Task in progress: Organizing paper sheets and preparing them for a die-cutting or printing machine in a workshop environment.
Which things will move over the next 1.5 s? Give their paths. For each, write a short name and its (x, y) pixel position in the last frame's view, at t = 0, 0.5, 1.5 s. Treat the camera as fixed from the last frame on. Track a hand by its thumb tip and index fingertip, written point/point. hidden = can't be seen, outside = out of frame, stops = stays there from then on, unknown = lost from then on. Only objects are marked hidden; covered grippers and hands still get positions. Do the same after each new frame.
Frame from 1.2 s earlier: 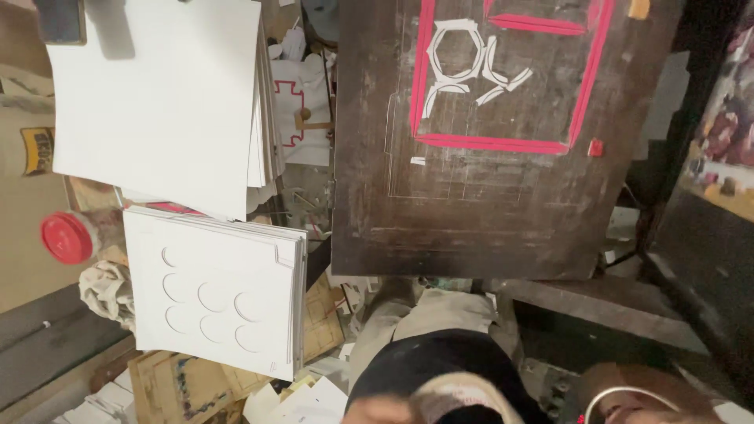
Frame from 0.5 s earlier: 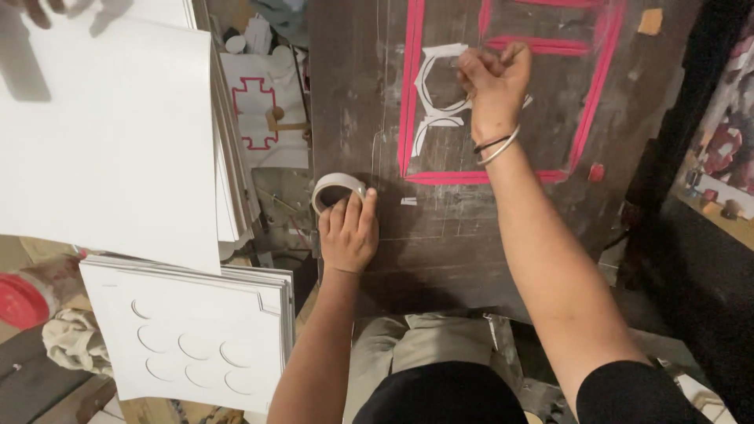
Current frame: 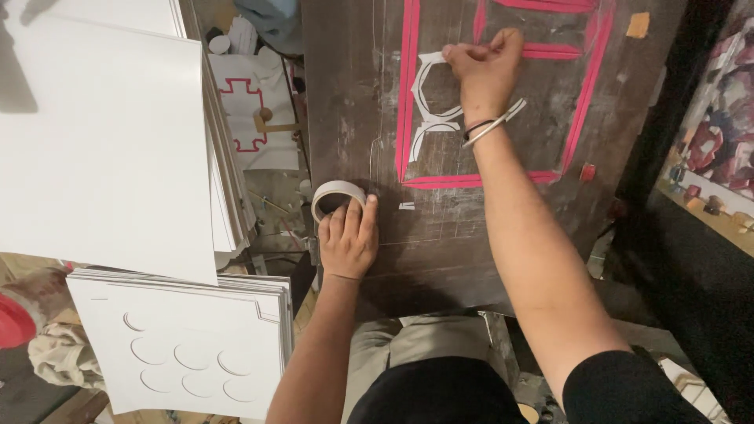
roll of white tape: (338, 201) (340, 197) (402, 363)
right hand: (451, 47)/(492, 43) (455, 67)/(480, 40) (418, 364)/(410, 352)

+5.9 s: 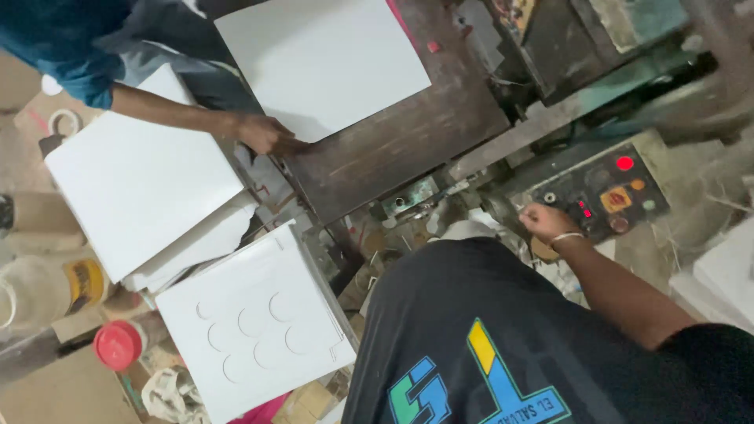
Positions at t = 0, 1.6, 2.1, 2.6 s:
metal machine lever: (514, 217) (511, 216) (494, 245) (492, 228)
right hand: (520, 218)/(525, 215) (504, 232)/(520, 210) (494, 250)/(508, 235) (490, 234)/(500, 238)

